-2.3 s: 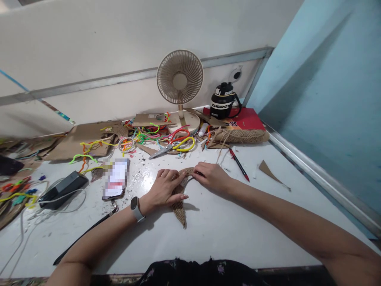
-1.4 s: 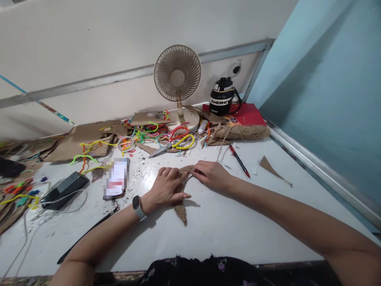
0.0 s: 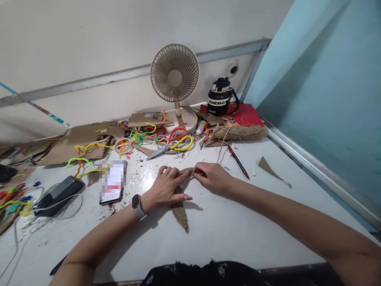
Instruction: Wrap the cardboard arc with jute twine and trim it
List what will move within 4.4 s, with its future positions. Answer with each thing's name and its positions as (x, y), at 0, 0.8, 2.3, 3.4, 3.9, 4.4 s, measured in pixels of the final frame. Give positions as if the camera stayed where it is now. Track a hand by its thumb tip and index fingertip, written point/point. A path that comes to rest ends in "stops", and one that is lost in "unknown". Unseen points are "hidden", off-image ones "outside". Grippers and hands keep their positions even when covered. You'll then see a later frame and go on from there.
twine-covered cardboard arc: (179, 191) (180, 190) (181, 195) (180, 192) (174, 195) (167, 192)
left hand: (191, 199)/(191, 170) (192, 200)/(193, 173) (193, 211)/(187, 179) (190, 194)/(187, 165) (178, 172)/(177, 167) (175, 168)/(179, 165)
right hand: (195, 174)/(195, 175) (199, 178)/(199, 177) (195, 178)/(198, 179) (195, 179)/(193, 173) (195, 175)/(192, 171) (185, 165)/(180, 162)

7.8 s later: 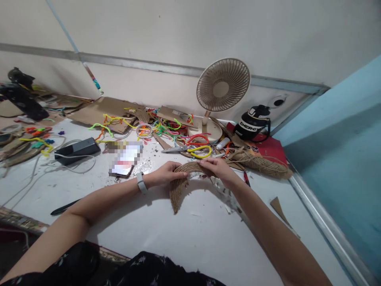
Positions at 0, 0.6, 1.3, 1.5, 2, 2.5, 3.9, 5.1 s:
twine-covered cardboard arc: (185, 169) (188, 161) (189, 160) (189, 161) (189, 160) (191, 157) (187, 159) (197, 148)
left hand: (190, 174)/(187, 176) (189, 167)/(187, 168) (180, 152)/(188, 161) (182, 155)/(187, 165) (182, 156)/(187, 166) (184, 158)/(186, 165) (184, 158)/(185, 164) (183, 159)/(180, 162)
right hand: (199, 161)/(197, 166) (199, 159)/(198, 164) (200, 159)/(199, 164) (198, 160)/(198, 165) (199, 159)/(198, 164) (201, 156)/(199, 161) (196, 162)/(196, 166) (206, 153)/(205, 155)

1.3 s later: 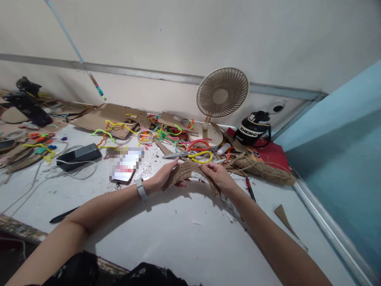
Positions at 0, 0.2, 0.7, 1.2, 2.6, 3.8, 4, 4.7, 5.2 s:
twine-covered cardboard arc: (189, 167) (189, 168) (189, 167) (192, 163) (188, 166) (197, 154) (199, 155) (195, 148) (197, 148)
left hand: (181, 158)/(188, 168) (183, 161)/(188, 172) (183, 162)/(188, 172) (185, 165)/(187, 171) (184, 164)/(186, 171) (184, 166)/(180, 168) (182, 164)/(182, 168) (179, 160)/(179, 163) (179, 159)/(178, 164)
right hand: (200, 166)/(200, 170) (199, 166)/(199, 172) (199, 166)/(199, 170) (202, 162)/(200, 167) (196, 169)/(197, 173) (206, 159)/(206, 161) (207, 160)/(207, 163) (206, 159)/(208, 157) (209, 160)/(208, 156)

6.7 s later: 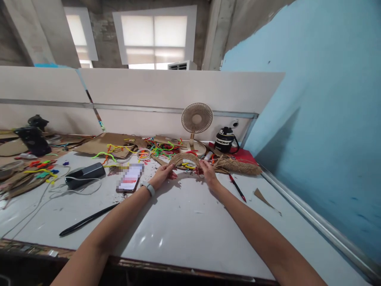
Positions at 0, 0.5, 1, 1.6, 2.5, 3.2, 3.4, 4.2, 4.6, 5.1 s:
twine-covered cardboard arc: (184, 156) (186, 155) (187, 155) (187, 155) (183, 161) (181, 165) (180, 166) (180, 168) (178, 200) (178, 208)
left hand: (176, 164)/(175, 170) (176, 165)/(176, 170) (177, 165)/(176, 170) (176, 165)/(176, 170) (169, 159)/(178, 171) (174, 162)/(178, 169) (176, 164)/(177, 172) (177, 164)/(178, 169) (191, 180)/(193, 185) (189, 181)/(190, 184)
right hand: (199, 160)/(198, 163) (199, 160)/(198, 161) (199, 160)/(198, 162) (199, 161)/(198, 161) (197, 163)/(195, 164) (193, 163)/(191, 167) (196, 161)/(191, 167) (195, 162)/(196, 168) (187, 174)/(191, 182) (188, 169)/(190, 176)

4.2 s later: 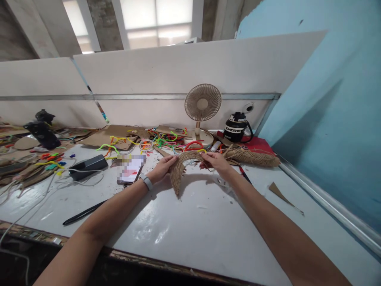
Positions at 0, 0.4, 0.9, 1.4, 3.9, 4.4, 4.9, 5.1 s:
twine-covered cardboard arc: (181, 160) (178, 194) (178, 203) (187, 192) (188, 171) (187, 170) (192, 173) (194, 175)
scissors with yellow and red handles: (185, 151) (185, 151) (185, 151) (184, 154) (203, 166) (206, 163) (201, 168) (199, 167)
left hand: (178, 156)/(180, 161) (192, 173)/(195, 179) (191, 174)/(192, 177) (185, 165)/(186, 167) (174, 153)/(177, 152) (175, 154)/(175, 156) (177, 157)/(177, 157) (177, 157)/(178, 157)
right hand: (198, 153)/(200, 159) (188, 166)/(193, 175) (190, 160)/(193, 168) (195, 155)/(192, 150) (208, 173)/(218, 178) (212, 169)/(217, 174) (206, 175)/(210, 178) (207, 174)/(212, 174)

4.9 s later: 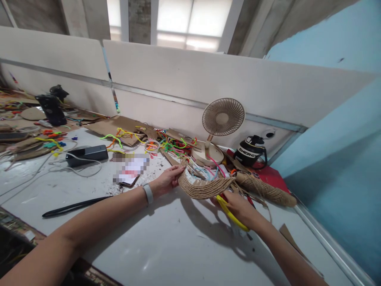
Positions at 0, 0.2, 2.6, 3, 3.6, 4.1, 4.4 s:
twine-covered cardboard arc: (198, 191) (200, 195) hidden (198, 194) (200, 202) stops
scissors with yellow and red handles: (214, 193) (211, 190) (207, 195) (207, 194) (208, 194) (209, 194) (211, 190)

